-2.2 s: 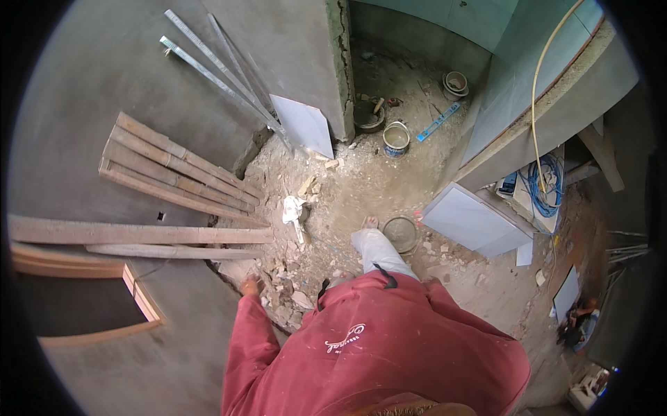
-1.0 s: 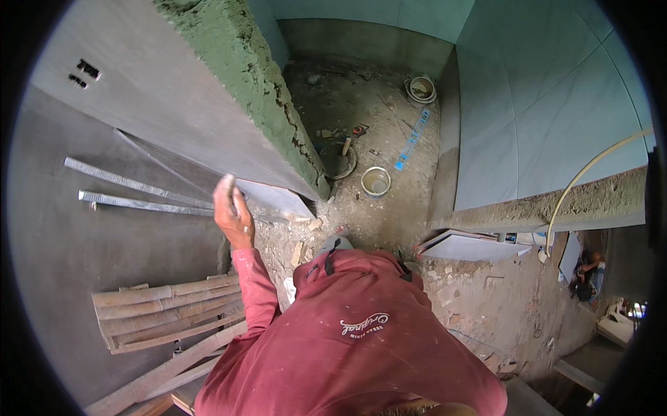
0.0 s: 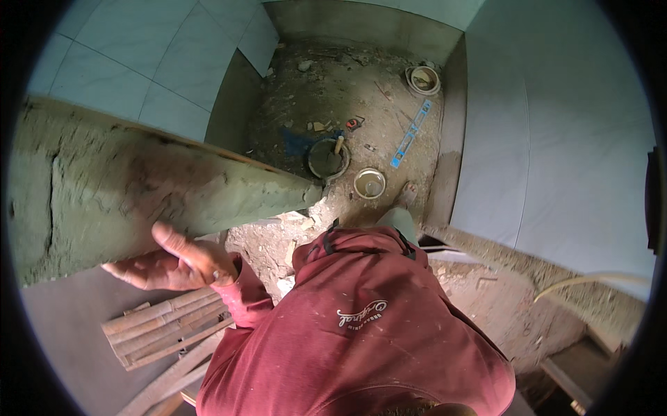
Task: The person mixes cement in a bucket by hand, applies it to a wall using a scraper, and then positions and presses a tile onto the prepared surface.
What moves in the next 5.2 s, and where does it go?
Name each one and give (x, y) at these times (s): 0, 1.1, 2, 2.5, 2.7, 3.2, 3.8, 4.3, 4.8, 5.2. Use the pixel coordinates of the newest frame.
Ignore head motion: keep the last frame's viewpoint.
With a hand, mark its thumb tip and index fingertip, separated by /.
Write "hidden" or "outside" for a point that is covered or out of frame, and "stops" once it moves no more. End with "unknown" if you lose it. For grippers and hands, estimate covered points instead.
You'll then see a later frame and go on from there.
left hand: (158, 228)/(107, 259) (209, 99)/(161, 130) (277, 82)/(267, 96) (299, 34)/(295, 42) (305, 28)/(301, 36) (289, 65)/(288, 67) (289, 56)/(282, 62) (329, 77)/(326, 79) (336, 68)/(335, 70) (334, 55)/(333, 55)
right hand: (412, 254)/(410, 258) (460, 148)/(456, 148) (426, 81)/(423, 81) (399, 66)/(398, 68) (391, 63)/(391, 67) (335, 59)/(350, 68) (321, 85)/(339, 82) (369, 95)/(370, 91) (372, 76)/(374, 72) (370, 68)/(367, 62)

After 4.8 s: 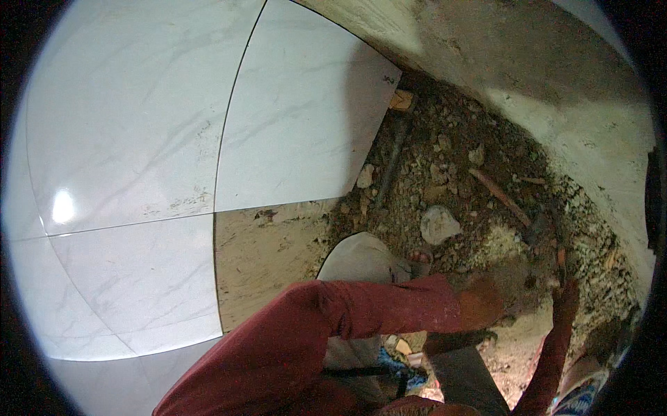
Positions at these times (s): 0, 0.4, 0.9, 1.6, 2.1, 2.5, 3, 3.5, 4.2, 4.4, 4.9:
claw hammer with orange and black handle: (560, 250) (562, 233) (567, 228) (576, 220) (575, 219) (568, 218) (570, 216) (565, 218) (568, 234) (574, 237) hidden
left hand: (483, 311)/(480, 305) (508, 261)/(507, 255) (535, 284)/(538, 274) (519, 297)/(526, 287) (518, 288)/(516, 287) (514, 296)/(513, 292) (504, 303)/(510, 295) (490, 298)/(492, 297) (499, 290)/(503, 286) (500, 291)/(505, 287) (491, 279)/(493, 268)
right hand: (556, 292)/(568, 276) (566, 273)/(573, 253) (591, 249)/(599, 240) (588, 245)/(597, 230) (584, 238)/(593, 227) (582, 237)/(591, 226) (583, 238)/(591, 222) (578, 240)/(586, 225) (571, 266)/(578, 251) (580, 255)/(587, 247) (566, 240)/(576, 232)

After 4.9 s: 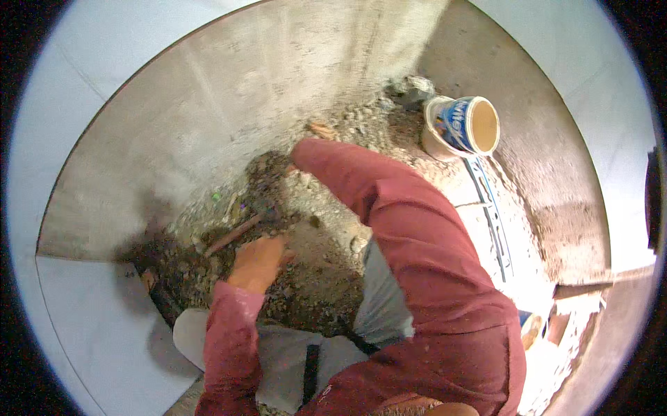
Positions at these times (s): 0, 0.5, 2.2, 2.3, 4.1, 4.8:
small blue and white water bucket with handle: (529, 331) (529, 331) (529, 331) (529, 331) (356, 163) (299, 212)
mallet with wooden handle: (238, 232) (238, 232) (238, 232) (238, 232) (316, 245) (375, 248)
left hand: (281, 255)/(276, 252) (262, 252)/(253, 249) (301, 224)/(290, 232) (302, 224)/(291, 232) (346, 234)/(348, 235) (300, 201)/(271, 184)
right hand: (294, 180)/(294, 170) (269, 170)/(270, 161) (547, 316)/(546, 322) (548, 314)/(546, 320) (371, 77)/(392, 83) (292, 180)/(300, 170)

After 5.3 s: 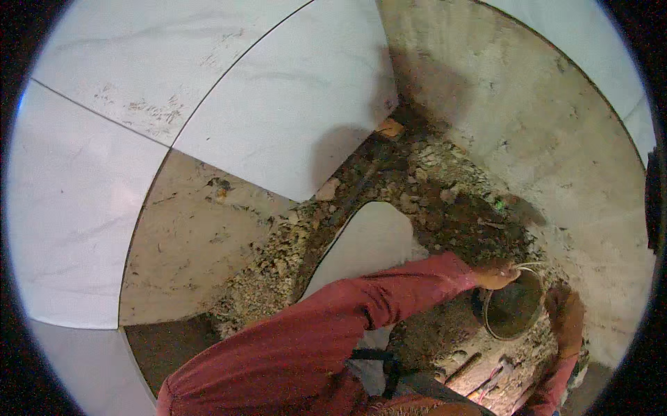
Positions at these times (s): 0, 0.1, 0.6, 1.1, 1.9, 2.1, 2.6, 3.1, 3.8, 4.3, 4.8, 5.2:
clear plastic cup: hidden hidden hidden hidden hidden hidden hidden hidden (565, 278) (603, 170) (542, 128) (587, 195)
left hand: (519, 275)/(509, 276) (515, 272)/(506, 275) (524, 277)/(522, 275) (527, 271)/(521, 274) (528, 271)/(519, 275) (529, 273)/(525, 271) (526, 274)/(523, 276) (531, 284)/(530, 275) (514, 281)/(516, 266) (512, 288)/(517, 270) (521, 296)/(521, 288) (519, 292)/(526, 274)
right hand: (551, 302)/(555, 295) (524, 324)/(530, 310) (512, 310)/(517, 284) (516, 307)/(513, 290) (509, 304)/(517, 276) (508, 302)/(525, 274) (515, 304)/(520, 285) (511, 301)/(521, 285) (561, 290)/(584, 255) (612, 159)/(609, 153) (547, 111)/(553, 121) (593, 183)/(613, 180)

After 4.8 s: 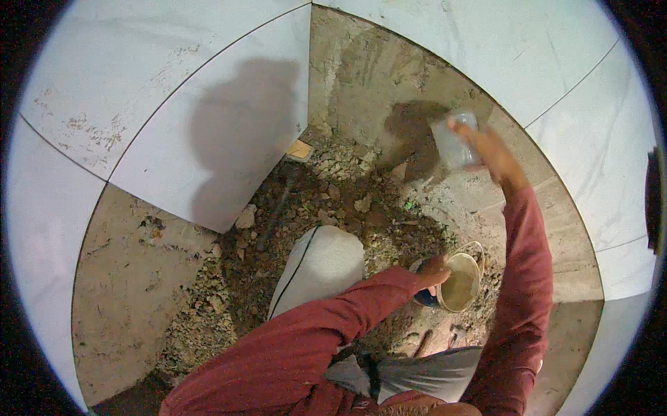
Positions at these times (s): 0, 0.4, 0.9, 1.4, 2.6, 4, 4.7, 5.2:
small blue and white water bucket with handle: (451, 283) (450, 283) (449, 287) (457, 292) (434, 288) (436, 294) (440, 285) (447, 289)
clear plastic cup: (456, 141) (495, 182) (454, 283) hidden (565, 257) (421, 290) (563, 266) (544, 289)
left hand: (450, 274)/(446, 268) (447, 271)/(448, 256) (452, 278)/(457, 262) (457, 286)/(466, 270) (424, 282)/(430, 256) (424, 288)/(440, 264) (430, 281)/(436, 260) (439, 286)/(445, 266)
right hand: (459, 128)/(460, 132) (499, 174)/(515, 167) (451, 295)/(458, 272) (438, 292)/(444, 279) (569, 254)/(573, 250) (410, 300)/(422, 279) (564, 265)/(565, 262) (543, 294)/(551, 284)

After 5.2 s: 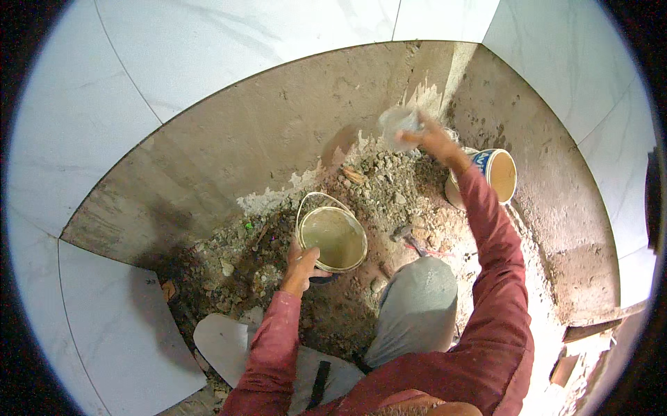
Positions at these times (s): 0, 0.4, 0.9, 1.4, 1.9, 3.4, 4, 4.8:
clear plastic cup: (399, 128) (325, 240) (339, 227) (429, 76) (329, 251) (345, 214) (328, 244) (387, 147)
right hand: (400, 134)/(403, 114) (333, 255)/(320, 246) (348, 237)/(345, 216) (426, 63)/(430, 74) (339, 256)/(324, 240) (353, 226)/(346, 197) (337, 256)/(329, 229) (393, 142)/(388, 139)

